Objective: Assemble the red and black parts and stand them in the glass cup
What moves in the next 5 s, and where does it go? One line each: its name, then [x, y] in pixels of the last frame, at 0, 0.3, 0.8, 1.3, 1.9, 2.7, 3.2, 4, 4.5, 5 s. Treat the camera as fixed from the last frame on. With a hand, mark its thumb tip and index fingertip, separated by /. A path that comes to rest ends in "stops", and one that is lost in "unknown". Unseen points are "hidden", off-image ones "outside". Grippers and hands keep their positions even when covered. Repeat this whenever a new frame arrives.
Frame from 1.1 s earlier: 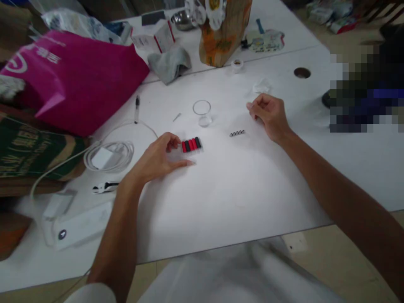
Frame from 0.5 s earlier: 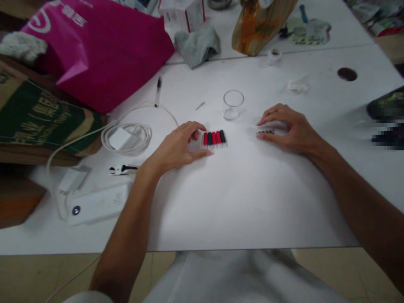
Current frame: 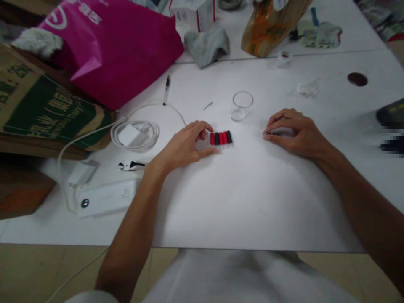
red pen grip section: [212, 139] [212, 131] [225, 120] [248, 142] stops
silver metal pen tip: [268, 133] [272, 129] [275, 130] [265, 137] [259, 141] stops
left hand: [218, 153]/[212, 135] [225, 146]/[212, 125] [235, 133]/[228, 109] [245, 150]/[254, 140] [239, 150]/[254, 140] [239, 151]/[255, 141] stops
right hand: [264, 138]/[265, 136] [271, 132]/[272, 127] [271, 137]/[273, 133] [263, 144]/[262, 138] [256, 149]/[253, 142] stops

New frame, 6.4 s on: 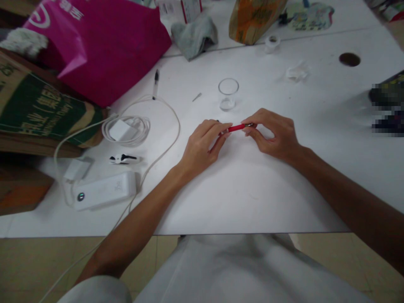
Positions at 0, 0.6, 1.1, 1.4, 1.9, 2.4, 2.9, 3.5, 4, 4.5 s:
red pen grip section: [236, 128] [235, 129] [235, 129] [235, 128] [235, 129] [235, 129] [235, 130] [236, 132] [237, 131] [222, 118]
silver metal pen tip: [249, 125] [247, 128] [248, 126] [248, 127] [248, 127] [247, 128] [247, 129] [247, 131] [247, 130] [231, 111]
left hand: [229, 137]/[234, 127] [228, 136]/[232, 129] [228, 136]/[232, 128] [228, 135]/[232, 128] [227, 136]/[232, 128] [228, 136]/[232, 128] [229, 137]/[233, 129] [230, 138]/[233, 132] [230, 138]/[233, 130] [220, 129]/[222, 122]
right hand: [243, 132]/[240, 128] [242, 133]/[240, 131] [242, 134]/[240, 126] [242, 134]/[241, 130] [243, 135]/[240, 131] [243, 134]/[242, 133] [243, 134]/[245, 134] [244, 134]/[249, 139] [244, 135]/[246, 136] [232, 114]/[231, 114]

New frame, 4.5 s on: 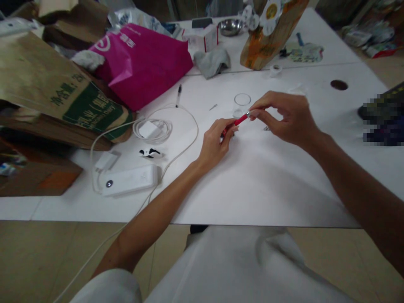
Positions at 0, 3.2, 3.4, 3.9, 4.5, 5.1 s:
red pen grip section: [241, 120] [244, 93] [243, 93] [242, 98] [238, 105] [237, 106]
silver metal pen tip: [249, 114] [245, 85] [245, 85] [243, 90] [239, 98] [238, 100]
left hand: [238, 128]/[239, 124] [241, 136]/[244, 130] [241, 136]/[245, 131] [240, 135]/[244, 132] [241, 138]/[245, 135] [241, 138]/[245, 136]
right hand: [250, 115]/[249, 116] [255, 79]/[249, 77] [255, 81]/[248, 80] [245, 85]/[242, 86] [242, 94]/[239, 95] [240, 95]/[237, 100]

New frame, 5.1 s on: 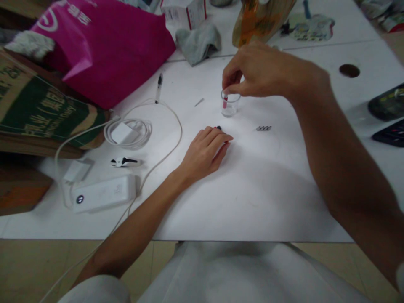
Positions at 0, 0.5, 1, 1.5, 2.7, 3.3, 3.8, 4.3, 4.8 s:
left hand: [228, 146]/[233, 142] [228, 145]/[233, 142] [228, 146]/[232, 142] [227, 146]/[233, 142] [217, 135]/[221, 131] [212, 147]/[208, 125] [215, 152]/[211, 129] stops
right hand: [227, 91]/[224, 96] [226, 91]/[225, 94] [228, 91]/[226, 97] [226, 91]/[224, 98] [226, 90]/[227, 93] [211, 81]/[227, 76] [248, 118]/[247, 115] [257, 133]/[260, 125] [258, 133]/[260, 129]

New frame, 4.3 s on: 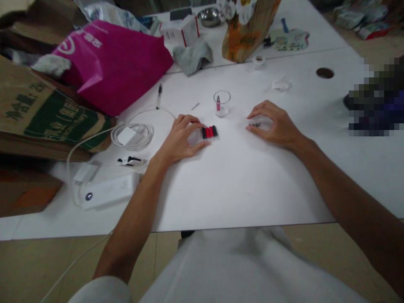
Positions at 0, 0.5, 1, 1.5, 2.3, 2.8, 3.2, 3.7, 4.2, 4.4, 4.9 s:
black pen grip section: [204, 133] [204, 133] [207, 125] [222, 133] [226, 134] stops
silver metal pen tip: [250, 125] [250, 125] [248, 117] [232, 127] [233, 131] stops
left hand: [211, 145]/[207, 129] [211, 145]/[206, 128] [215, 140]/[209, 115] [217, 140]/[225, 129] stops
right hand: [247, 129]/[249, 122] [248, 129]/[249, 125] [246, 121]/[248, 118] [233, 132]/[234, 128] [232, 137]/[232, 131] stops

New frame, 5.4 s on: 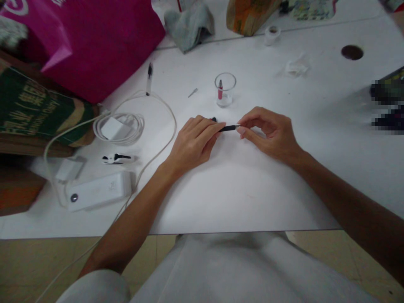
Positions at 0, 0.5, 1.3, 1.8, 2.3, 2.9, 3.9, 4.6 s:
left hand: [219, 137]/[228, 126] [219, 137]/[228, 126] [219, 136]/[228, 126] [219, 135]/[226, 126] [220, 134]/[220, 127] [222, 135]/[219, 130] [222, 136]/[219, 129] [228, 140]/[221, 135]

